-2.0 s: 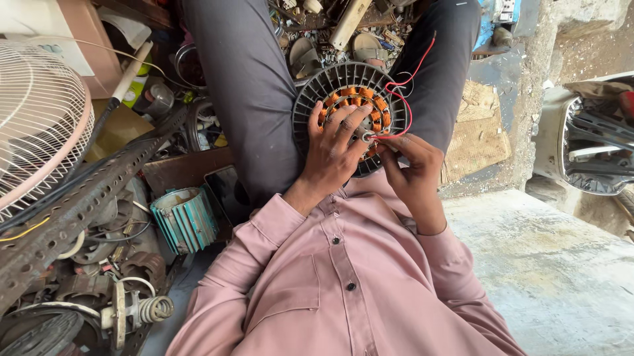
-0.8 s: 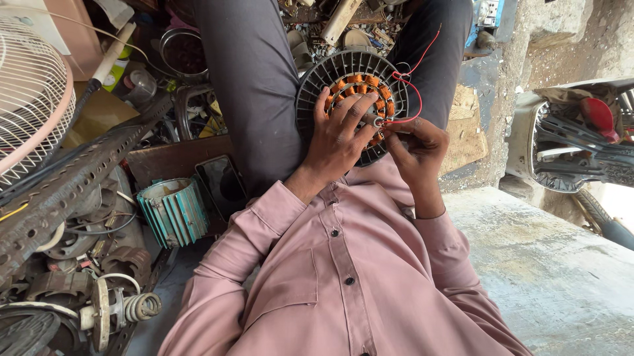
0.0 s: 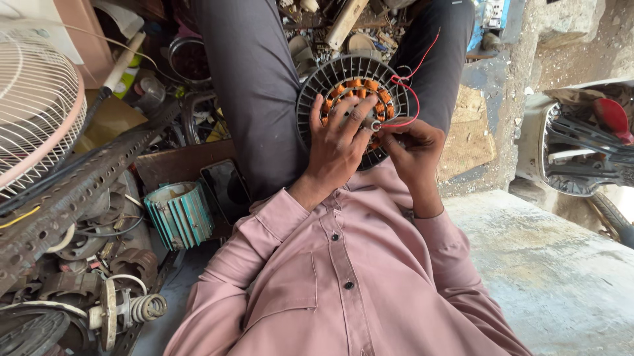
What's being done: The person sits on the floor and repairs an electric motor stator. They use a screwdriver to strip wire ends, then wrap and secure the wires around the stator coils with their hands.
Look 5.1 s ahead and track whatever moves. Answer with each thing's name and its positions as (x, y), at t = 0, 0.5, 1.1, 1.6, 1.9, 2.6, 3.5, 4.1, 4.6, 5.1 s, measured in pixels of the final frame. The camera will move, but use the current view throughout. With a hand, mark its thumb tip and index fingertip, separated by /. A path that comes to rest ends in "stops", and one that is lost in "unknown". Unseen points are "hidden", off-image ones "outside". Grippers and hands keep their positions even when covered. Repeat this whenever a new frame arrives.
left hand: (369, 132)/(367, 128) (364, 128)/(377, 98) (367, 124)/(378, 97) (372, 125)/(376, 109) (383, 142)/(384, 147) (375, 135)/(389, 122) (372, 132)/(382, 122) (373, 134)/(381, 123) (373, 136)/(374, 128) (368, 137)/(373, 127)
right hand: (383, 131)/(385, 127) (383, 128)/(385, 126) (385, 125)/(387, 119) (388, 127)/(393, 121) (396, 130)/(400, 127) (385, 135)/(389, 135) (385, 131)/(390, 133) (396, 134)/(400, 131) (390, 130)/(388, 120) (384, 136)/(387, 134)

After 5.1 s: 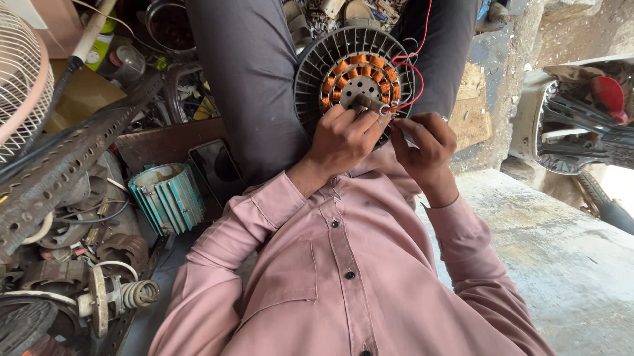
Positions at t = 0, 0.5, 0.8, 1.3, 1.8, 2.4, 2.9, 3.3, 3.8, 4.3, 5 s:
red lead wire: (409, 63) (407, 65) (400, 66) stops
left hand: (378, 123)/(384, 112) (373, 126)/(375, 121) (367, 125)/(375, 114) (368, 125)/(375, 115) (367, 125)/(374, 118) (369, 122)/(368, 122) (368, 122)/(374, 117) (370, 123)/(368, 124) (368, 123)/(379, 113) stops
right hand: (394, 122)/(398, 120) (393, 113)/(396, 108) (396, 114)/(399, 105) (383, 127)/(382, 120) (382, 124)/(384, 119) (387, 124)/(383, 115) (389, 129)/(387, 119) (389, 132)/(393, 117) (390, 129)/(391, 124) (386, 122)/(381, 123) (392, 133)/(397, 120)

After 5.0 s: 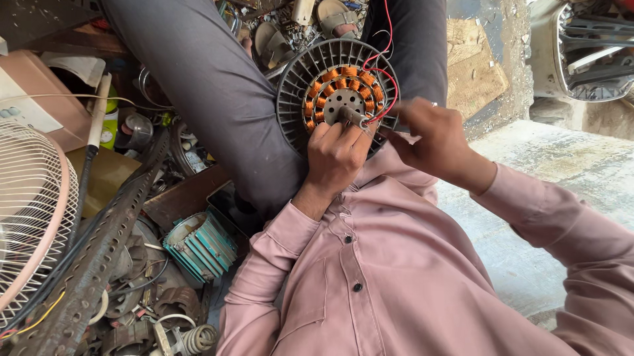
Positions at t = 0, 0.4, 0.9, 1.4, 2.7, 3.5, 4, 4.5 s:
copper-coil stator on black ribbed base: (342, 100) (343, 98) (353, 95) (369, 90) (368, 92) stops
red lead wire: (379, 70) (378, 67) (384, 65) (393, 54) stops
left hand: (370, 127)/(372, 120) (369, 127)/(372, 117) (383, 123)/(379, 109) (387, 119)/(392, 105) (379, 127)/(384, 110) (384, 124)/(383, 113) (382, 120)/(383, 107) (380, 121)/(383, 106)
right hand: (392, 134)/(393, 119) (392, 135)/(395, 121) (403, 119)/(399, 115) (400, 113)/(406, 109) (397, 112)/(401, 106) (395, 105)/(398, 104) (393, 107)/(392, 100) (394, 107)/(397, 102)

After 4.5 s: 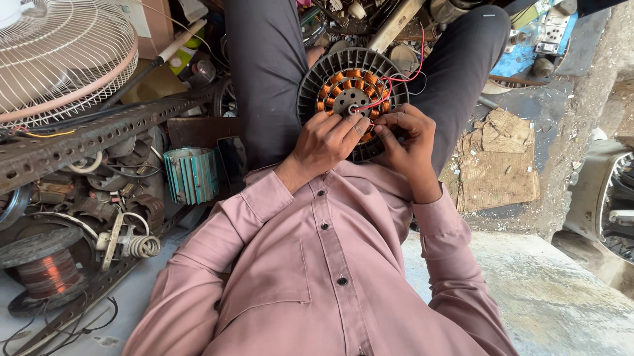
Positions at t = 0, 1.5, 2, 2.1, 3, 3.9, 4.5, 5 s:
copper-coil stator on black ribbed base: (354, 102) (359, 94) (361, 92) (362, 91) (363, 92) (361, 90) (360, 89) (358, 99)
left hand: (357, 129)/(364, 116) (356, 110)/(361, 86) (354, 108)/(351, 93) (354, 107)/(351, 96) (355, 111)/(349, 98) (354, 111)/(344, 96) (351, 107)/(343, 99) (367, 106)/(365, 98)
right hand: (377, 126)/(380, 122) (365, 123)/(372, 116) (362, 121)/(369, 108) (366, 119)/(370, 107) (375, 126)/(378, 114) (373, 118)/(373, 106) (360, 118)/(367, 106) (363, 126)/(369, 113)

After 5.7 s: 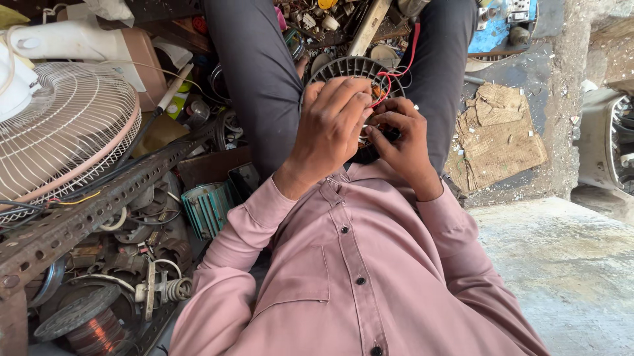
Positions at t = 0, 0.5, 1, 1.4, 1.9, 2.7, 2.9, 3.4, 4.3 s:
left hand: (372, 108)/(370, 100) (341, 86)/(355, 93) (369, 103)/(368, 99) (369, 104)/(368, 100) (369, 109)/(367, 105) (365, 102)/(365, 99) (355, 101)/(355, 97) (365, 109)/(358, 108) (369, 101)/(367, 97)
right hand: (370, 130)/(373, 122) (369, 128)/(375, 116) (360, 143)/(363, 133) (361, 140)/(362, 131) (363, 141)/(360, 129) (363, 132)/(368, 126) (366, 137)/(368, 126) (368, 134)/(370, 127) (374, 129)/(376, 120)

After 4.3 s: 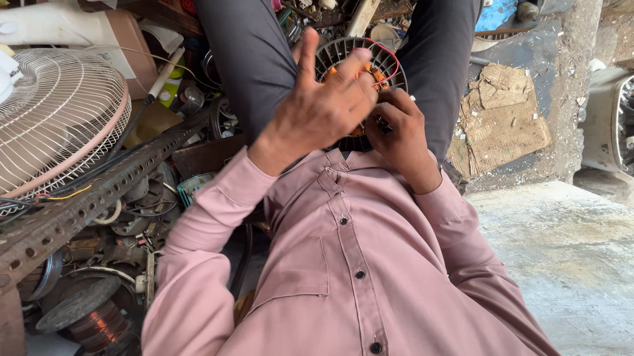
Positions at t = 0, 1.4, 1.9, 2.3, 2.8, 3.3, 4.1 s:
red lead wire: (390, 55) (365, 62) (362, 62) (360, 74) (354, 74) (358, 82) (276, 77)
orange-handled scissors: hidden hidden hidden hidden (353, 161) (348, 148) (415, 114)
left hand: (365, 89)/(362, 85) (316, 100)/(314, 105) (317, 103)/(314, 107) (316, 108)/(315, 113) (320, 112)/(316, 114) (322, 117)/(319, 123) (219, 94)/(235, 103)
right hand: (370, 118)/(372, 109) (419, 30)/(421, 29) unknown

